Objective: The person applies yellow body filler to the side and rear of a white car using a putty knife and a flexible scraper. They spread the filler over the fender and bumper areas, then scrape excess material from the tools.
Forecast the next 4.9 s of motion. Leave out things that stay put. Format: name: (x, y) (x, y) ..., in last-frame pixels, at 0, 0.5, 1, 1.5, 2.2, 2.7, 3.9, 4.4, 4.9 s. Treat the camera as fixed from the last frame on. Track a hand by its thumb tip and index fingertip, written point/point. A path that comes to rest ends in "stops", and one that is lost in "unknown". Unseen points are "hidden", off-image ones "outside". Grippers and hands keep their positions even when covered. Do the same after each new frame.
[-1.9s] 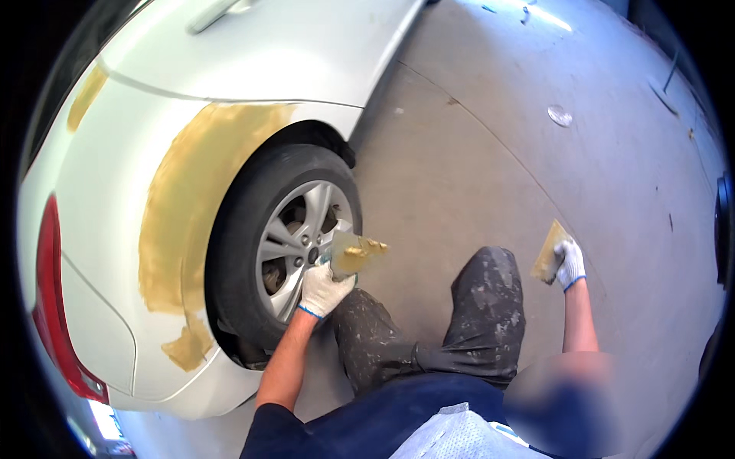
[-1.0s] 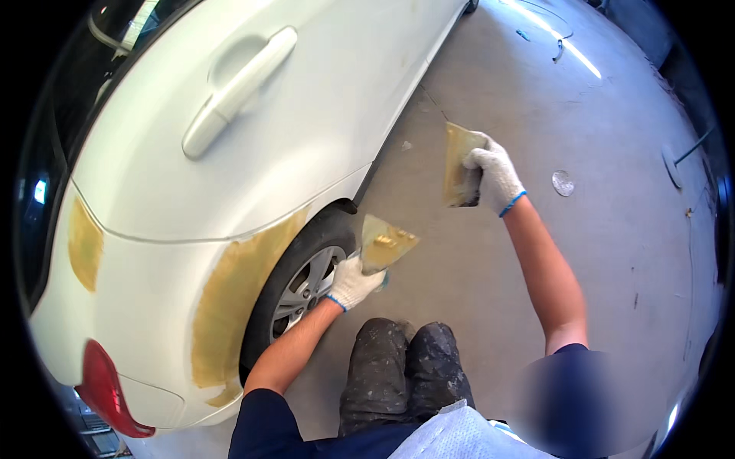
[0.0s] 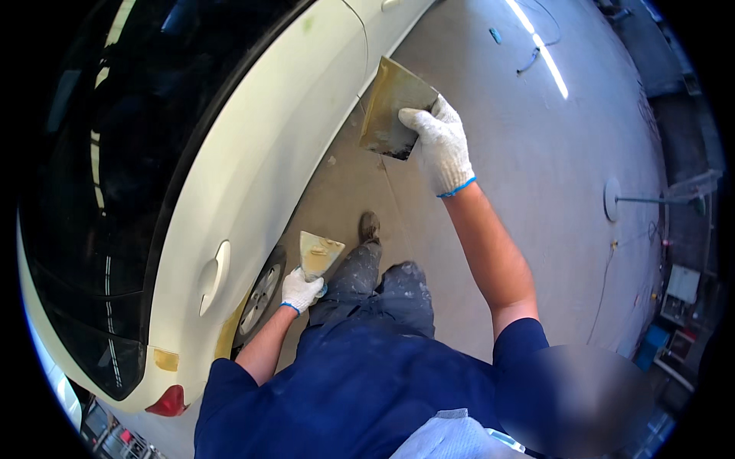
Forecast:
triangular putty knife with yellow filler: (317, 254) (313, 273) (337, 267) (344, 268) (345, 265) (345, 265) (347, 261) (346, 260) (341, 253)
wide rectangular flexible scraper: (394, 110) (279, 60) (273, 72) (289, 75) (284, 75) (271, 72) (290, 82) (291, 67) (297, 47)
small blue rounded spreader: (322, 289) (339, 290) (362, 282) (368, 284) (370, 282) (371, 284) (373, 280) (371, 279) (368, 270)
left hand: (320, 279)/(316, 272) (333, 286)/(333, 284) (357, 277)/(354, 275) (363, 279)/(361, 278) (364, 277)/(362, 275) (365, 277)/(361, 275) (366, 275)/(362, 272) (365, 272)/(361, 270) (361, 264)/(359, 262)
right hand: (403, 117)/(396, 92) (307, 65)/(276, 69) (292, 69)/(268, 73) (304, 83)/(280, 88) (297, 84)/(273, 90) (284, 71)/(260, 76) (304, 84)/(280, 91) (308, 61)/(284, 63) (316, 39)/(290, 41)

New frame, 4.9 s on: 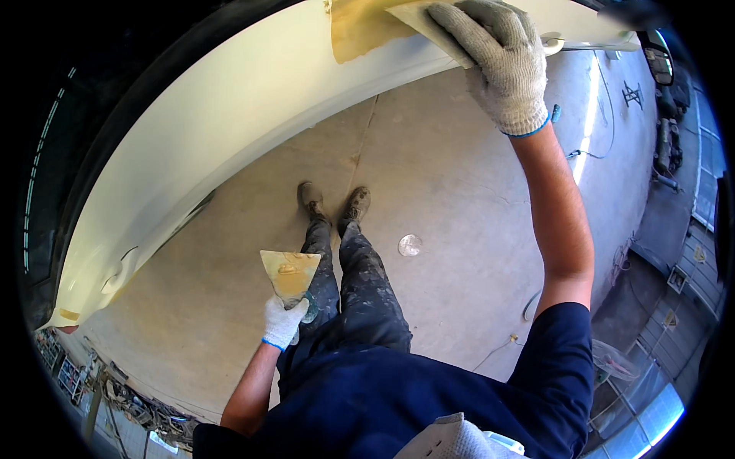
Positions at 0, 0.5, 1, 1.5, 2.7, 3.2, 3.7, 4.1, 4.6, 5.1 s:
wide rectangular flexible scraper: (442, 28) (393, 16) (398, 85) (388, 39) (463, 43) (505, 70) (527, 34) (522, 36) (530, 37) (508, 38)
right hand: (475, 44)/(445, 12) (435, 33)/(398, 1) (430, 92)/(402, 68) (422, 54)/(379, 20) (500, 67)/(457, 29) (510, 94)/(498, 58) (527, 54)/(528, 20) (526, 56)/(522, 23) (528, 45)/(529, 19) (520, 55)/(517, 26)

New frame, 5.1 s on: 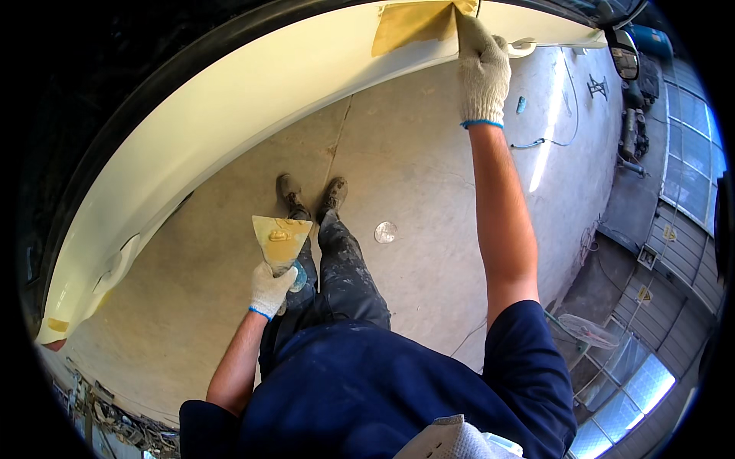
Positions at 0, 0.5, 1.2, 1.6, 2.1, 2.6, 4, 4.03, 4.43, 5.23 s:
triangular putty knife with yellow filler: (280, 240) (279, 241) (279, 241) (279, 241) (281, 235) (273, 225) (319, 263) (319, 268) (292, 334) outside
wide rectangular flexible scraper: (463, 29) (480, 32) (469, 42) (459, 47) (452, 63) (447, 257) (446, 357) (448, 357) (484, 387) outside
small blue rounded spreader: (299, 277) (297, 277) (298, 278) (297, 278) (297, 274) (286, 268) (312, 296) (312, 301) (307, 349) outside
left hand: (294, 271)/(292, 262) (293, 270)/(291, 261) (293, 271)/(290, 262) (293, 271)/(291, 263) (294, 267)/(292, 257) (283, 256)/(278, 249) (316, 295)/(310, 279) (318, 301)/(311, 284) (310, 351)/(301, 336) outside
right hand: (472, 41)/(470, 19) (477, 34)/(478, 16) (472, 52)/(474, 23) (464, 55)/(469, 29) (462, 72)/(454, 45) (452, 263)/(452, 239) (442, 364)/(457, 350) (447, 365)/(462, 351) (487, 393)/(504, 381) outside

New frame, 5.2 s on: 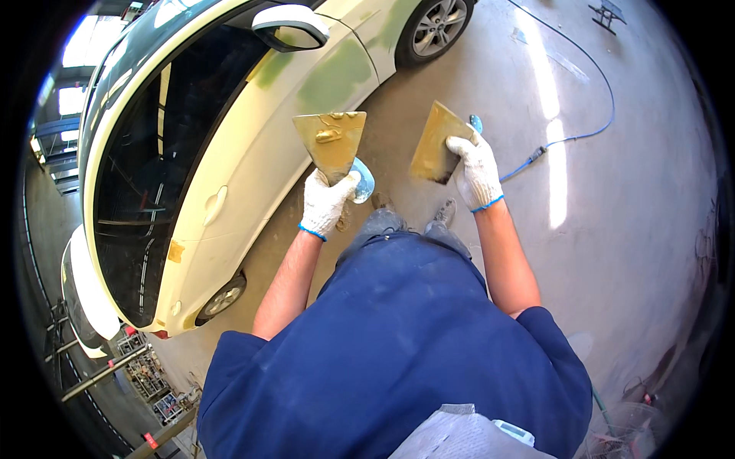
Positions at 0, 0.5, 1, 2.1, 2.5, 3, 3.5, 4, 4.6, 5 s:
triangular putty knife with yellow filler: (331, 143) (391, 123) (415, 109) (437, 105) (453, 96) (468, 101) (478, 106) (471, 61) (478, 33) (533, 37)
wide rectangular flexible scraper: (440, 143) (493, 79) (468, 82) (504, 119) (512, 121) (517, 98) (537, 81) (529, 40) (517, 24) (574, 25)
small blue rounded spreader: (362, 181) (410, 175) (423, 164) (448, 156) (461, 147) (465, 149) (467, 117) (468, 94) (475, 57) (530, 54)
left hand: (356, 175)/(350, 170) (412, 162)/(407, 154) (429, 146)/(417, 136) (454, 143)/(442, 138) (467, 131)/(455, 125) (474, 133)/(462, 124) (478, 135)/(468, 132) (474, 82)/(467, 82) (481, 47)/(476, 50) (535, 48)/(531, 49)
right hand: (452, 139)/(447, 122) (515, 92)/(518, 66) (480, 101)/(467, 77) (514, 118)/(499, 98) (522, 116)/(508, 98) (532, 103)/(520, 88) (552, 86)/(541, 74) (542, 38)/(535, 34) (526, 22)/(522, 19) (583, 23)/(575, 19)

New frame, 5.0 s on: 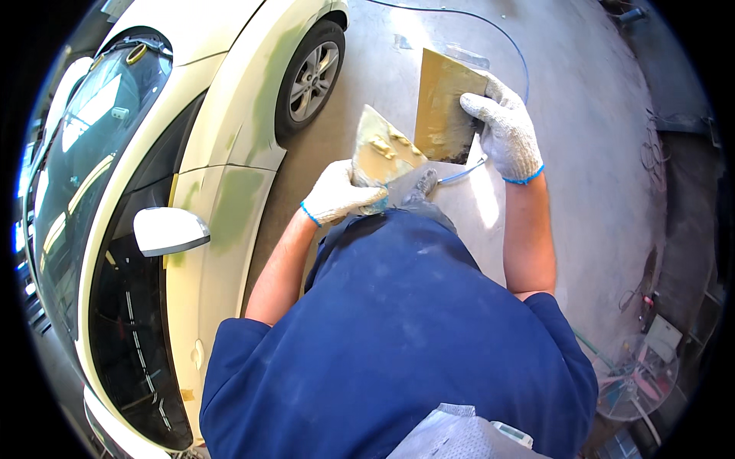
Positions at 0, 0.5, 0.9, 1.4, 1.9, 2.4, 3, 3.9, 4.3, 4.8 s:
triangular putty knife with yellow filler: (380, 151) (483, 95) (481, 24) outside outside outside outside outside outside outside
wide rectangular flexible scraper: (447, 106) (524, 53) (507, 1) outside outside outside outside outside outside outside
small blue rounded spreader: (377, 204) (483, 135) (478, 47) outside outside outside outside outside outside outside
left hand: (382, 190)/(381, 180) (488, 122)/(479, 115) (484, 38)/(479, 41) outside outside outside outside outside outside outside
right hand: (464, 99)/(450, 78) (533, 41)/(515, 29) outside outside outside outside outside outside outside outside

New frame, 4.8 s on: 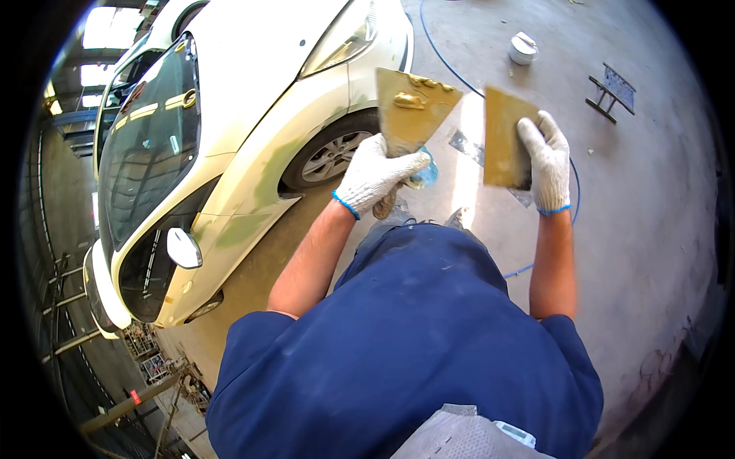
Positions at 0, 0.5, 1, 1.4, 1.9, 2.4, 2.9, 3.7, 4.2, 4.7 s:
triangular putty knife with yellow filler: (411, 110) (443, 141) (437, 143) (416, 164) (360, 175) (280, 202) (275, 208) (259, 196) stops
wide rectangular flexible scraper: (509, 139) (506, 133) (500, 173) (477, 177) (418, 188) (295, 180) (282, 184) (252, 212) stops
small blue rounded spreader: (421, 172) (426, 201) (431, 206) (413, 222) (371, 229) (300, 221) (311, 215) (270, 201) (254, 204) (252, 211)
left hand: (426, 159)/(419, 156) (441, 185)/(433, 175) (434, 194)/(431, 189) (419, 217)/(416, 212) (369, 215)/(369, 212) (295, 227)/(300, 219) (283, 235)/(289, 232) (270, 220)/(273, 218) (268, 218)/(271, 218) (265, 219)/(267, 214)
right hand: (520, 125)/(516, 113) (517, 139)/(518, 124) (513, 152)/(502, 135) (491, 155)/(482, 140) (418, 166)/(413, 158) (300, 192)/(307, 192) (302, 205)/(303, 197) (271, 206)/(267, 194) (263, 209)/(249, 200) (263, 214)/(247, 208)

